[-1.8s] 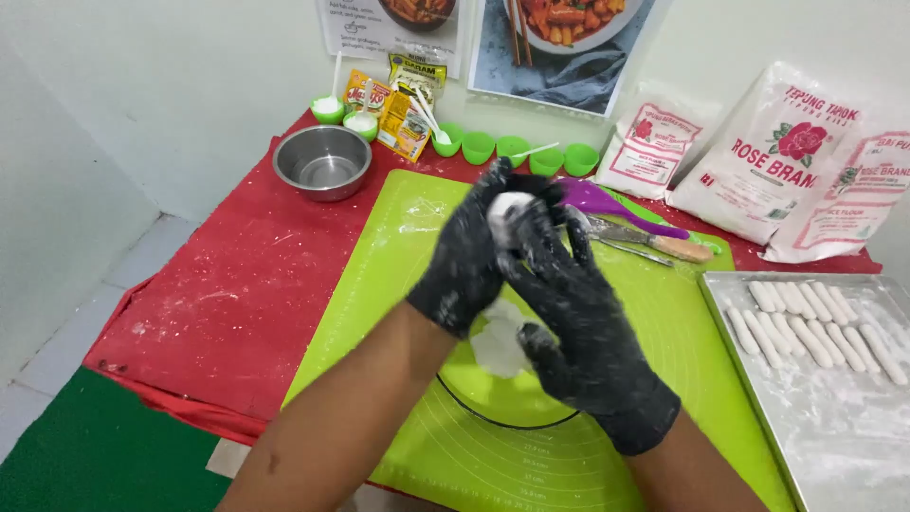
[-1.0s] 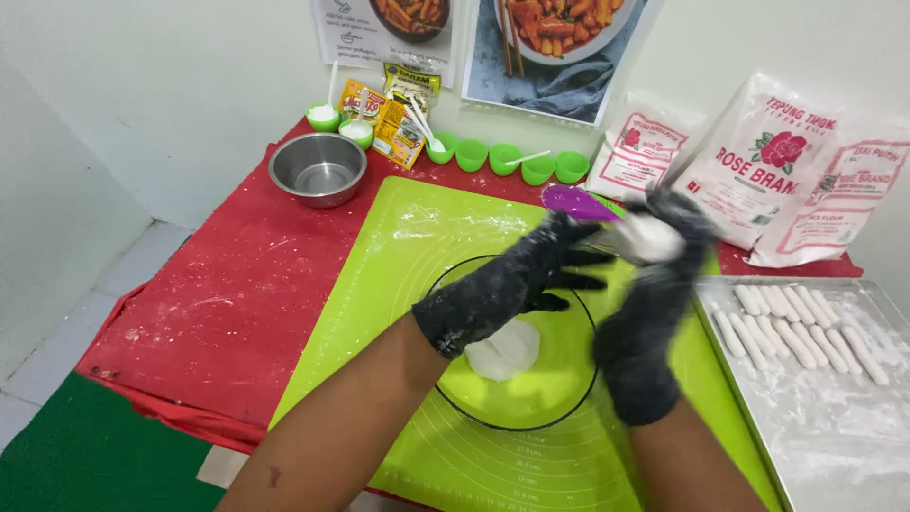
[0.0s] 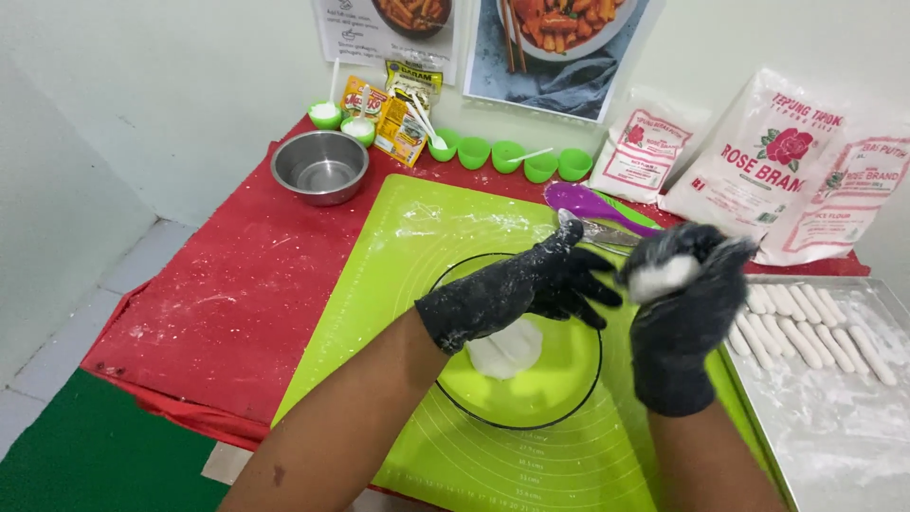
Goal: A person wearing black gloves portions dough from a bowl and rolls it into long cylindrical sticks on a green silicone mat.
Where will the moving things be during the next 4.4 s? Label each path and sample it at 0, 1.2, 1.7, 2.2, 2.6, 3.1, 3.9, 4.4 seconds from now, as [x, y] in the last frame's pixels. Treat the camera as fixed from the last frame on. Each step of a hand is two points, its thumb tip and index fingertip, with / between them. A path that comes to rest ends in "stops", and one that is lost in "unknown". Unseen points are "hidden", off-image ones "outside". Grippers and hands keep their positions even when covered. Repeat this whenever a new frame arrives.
smaller white dough lump: [663, 277] [561, 222] [570, 231] [570, 236] [582, 220] [553, 223] [583, 258] [543, 265]
left hand: [568, 230]/[618, 274] [568, 220]/[565, 191] [558, 234]/[560, 194] [564, 245]/[567, 192] [557, 220]/[562, 183] [571, 272]/[559, 162] [561, 278]/[581, 232] [571, 237]/[579, 214]
right hand: [749, 243]/[662, 268] [544, 265]/[570, 191] [554, 268]/[592, 184] [564, 244]/[584, 186] [579, 237]/[609, 190] [555, 245]/[562, 214] [537, 266]/[574, 207] [524, 291]/[558, 222]

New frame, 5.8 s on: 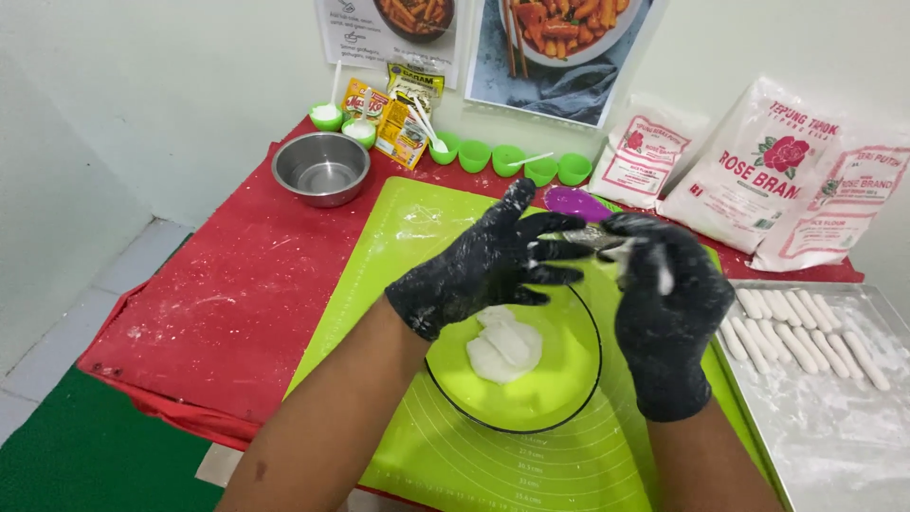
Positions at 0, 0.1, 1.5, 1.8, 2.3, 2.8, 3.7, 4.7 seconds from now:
smaller white dough lump: [647, 265] [620, 253] [633, 251] [591, 267] [612, 261] [535, 263] [520, 240] [535, 279]
left hand: [527, 177]/[586, 225] [532, 191]/[598, 217] [503, 200]/[546, 229] [526, 197]/[571, 229] [538, 194]/[587, 232] [556, 253]/[546, 219] [526, 188]/[555, 203] [491, 187]/[487, 188]
right hand: [635, 231]/[623, 222] [622, 242]/[619, 217] [577, 252]/[619, 196] [535, 267]/[569, 213] [575, 240]/[605, 191] [520, 290]/[530, 211] [508, 323]/[515, 236] [528, 283]/[517, 257]

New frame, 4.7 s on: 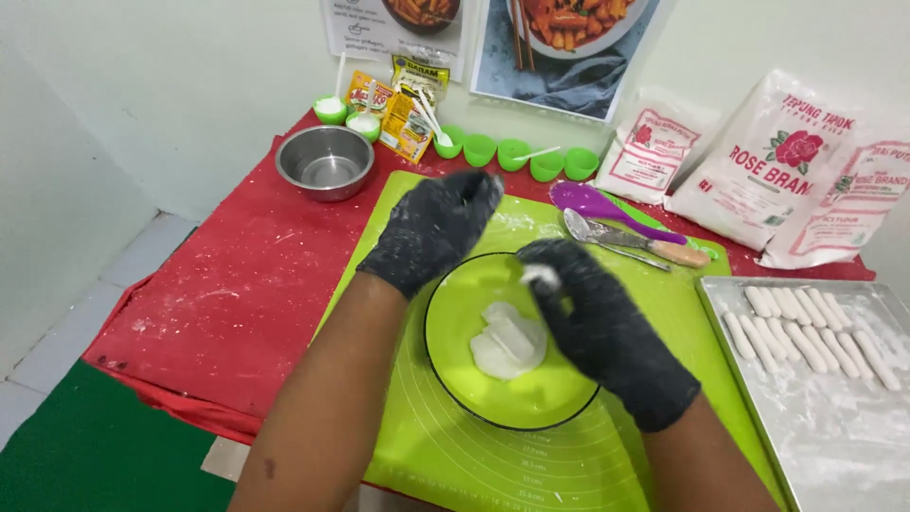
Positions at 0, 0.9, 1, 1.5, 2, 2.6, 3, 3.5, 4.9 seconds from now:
smaller white dough lump: [542, 277] [468, 305] stops
larger white dough lump: [508, 341] [500, 355] [510, 361] [516, 353] [506, 343] [505, 351] [500, 352] [508, 363] [524, 368]
left hand: [498, 183]/[493, 184] [482, 259]/[487, 254] [466, 257]/[487, 253] [474, 261]/[498, 250] [447, 263]/[472, 254] [438, 268]/[465, 266] [440, 270]/[466, 259] [444, 271]/[473, 265] [446, 274]/[471, 265]
right hand: [535, 282]/[523, 255] [491, 381]/[485, 330] [505, 383]/[493, 337] [526, 356]/[527, 318] [497, 374]/[496, 312] [494, 389]/[491, 322] [481, 370]/[485, 332] [492, 390]/[483, 336] [495, 355]/[499, 322]

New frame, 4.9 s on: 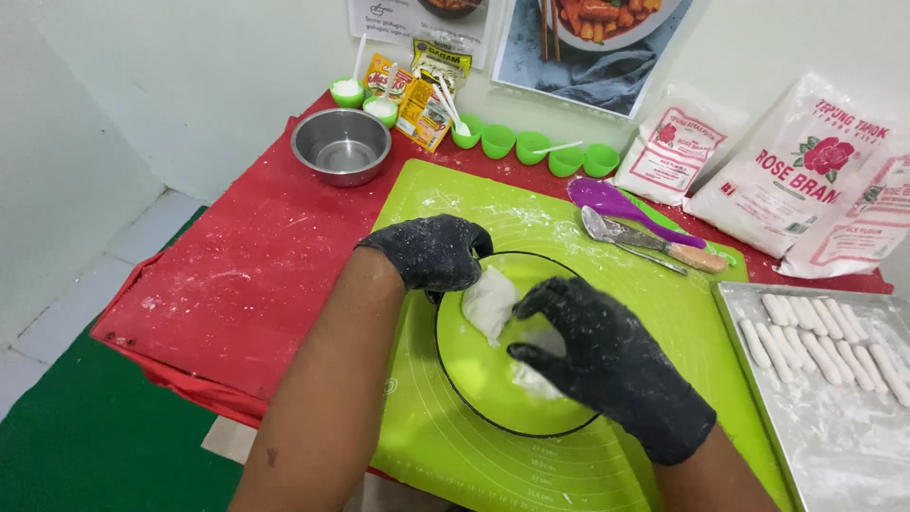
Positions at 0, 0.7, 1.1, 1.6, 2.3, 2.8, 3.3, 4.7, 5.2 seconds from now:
larger white dough lump: [539, 366] [552, 367] [538, 375] [546, 383] [548, 382] [528, 383] [530, 374] stops
left hand: [463, 266]/[487, 258] [479, 275]/[500, 266] [478, 272]/[500, 263] [491, 257]/[507, 255] [505, 261]/[498, 271] [499, 258]/[502, 264] [515, 159]/[513, 195] [429, 106]/[455, 109] [529, 211]/[547, 182]
right hand: [511, 351]/[516, 318] [534, 387]/[552, 322] [504, 379]/[525, 340] [502, 331]/[513, 300] [524, 385]/[526, 321] [507, 388]/[522, 345] [535, 302]/[528, 264] unknown

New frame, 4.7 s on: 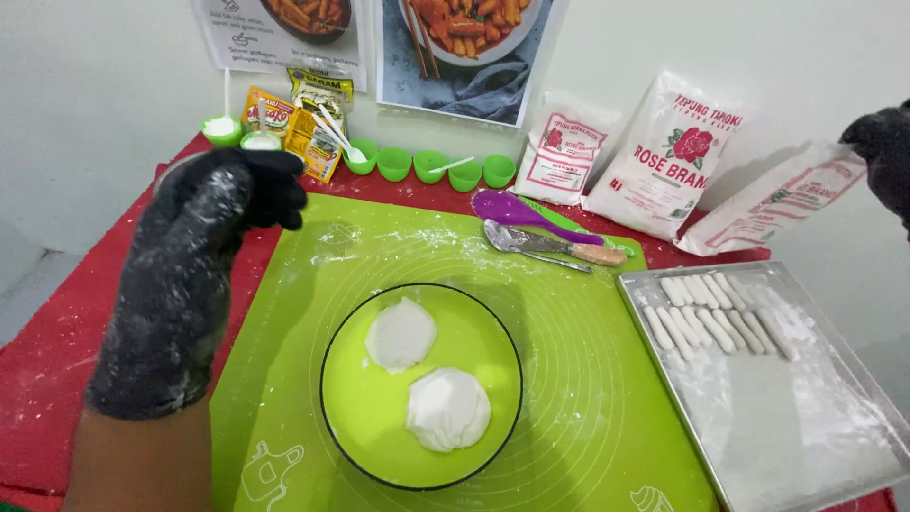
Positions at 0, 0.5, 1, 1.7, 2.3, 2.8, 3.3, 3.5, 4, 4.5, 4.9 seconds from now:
Rose Brand rice flour bag: hidden hidden [311, 100] [280, 118] [346, 149] [367, 170] [359, 186] [380, 199] [390, 226] [399, 242] [404, 242]
white plastic spoon: [451, 166] [451, 166] [451, 166] [451, 166] [474, 153] [500, 137] [514, 234] [498, 241] [459, 274] stops
left hand: [247, 170]/[295, 161] [395, 261]/[416, 224] [142, 108]/[262, 83] [152, 146]/[230, 120] [214, 162]/[283, 145] [221, 172]/[246, 144] [226, 186]/[233, 153] [257, 194]/[253, 162] [269, 169]/[265, 166] [279, 181]/[296, 190] [291, 186]/[305, 202]

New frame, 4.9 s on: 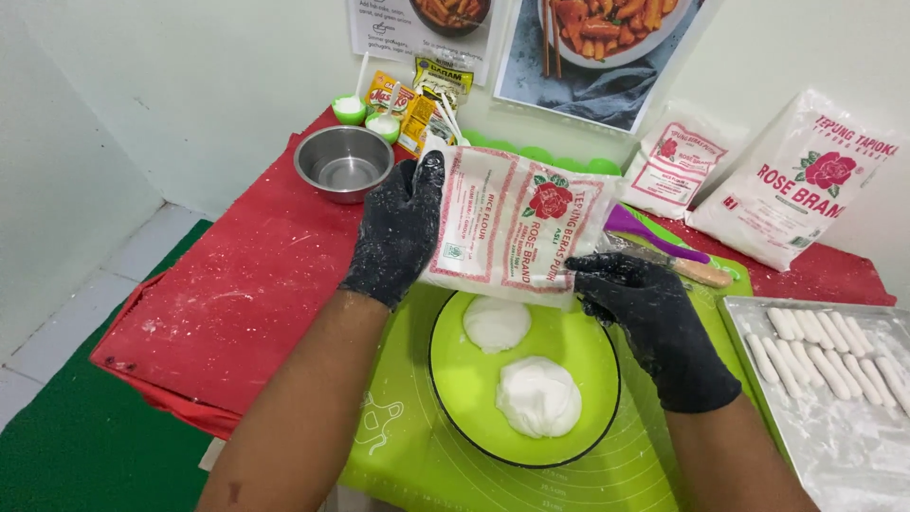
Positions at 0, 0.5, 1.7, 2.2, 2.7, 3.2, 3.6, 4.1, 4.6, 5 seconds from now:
Rose Brand rice flour bag: [519, 223] [488, 215] [471, 204] [476, 205] [478, 205] [475, 200] [470, 195] [476, 243] [506, 261] [515, 264]
white plastic spoon: [573, 267] [573, 270] [535, 299] [531, 300] [523, 303] [557, 291] [593, 254] [548, 318] [584, 344] [587, 352]
left hand: [436, 156]/[435, 174] [412, 145]/[411, 169] [392, 132]/[391, 152] [389, 133]/[390, 153] [390, 133]/[393, 155] [379, 139]/[394, 163] [379, 137]/[393, 151] [401, 193]/[414, 156] [435, 201]/[448, 170] [456, 175]/[450, 213]
right hand: [576, 276]/[580, 259] [607, 268]/[611, 252] [571, 291]/[572, 277] [579, 300]/[566, 288] [573, 311]/[561, 301] [614, 293]/[612, 286] [648, 261]/[645, 245] [590, 318]/[575, 308] [638, 345]/[623, 330] [636, 355]/[621, 341]

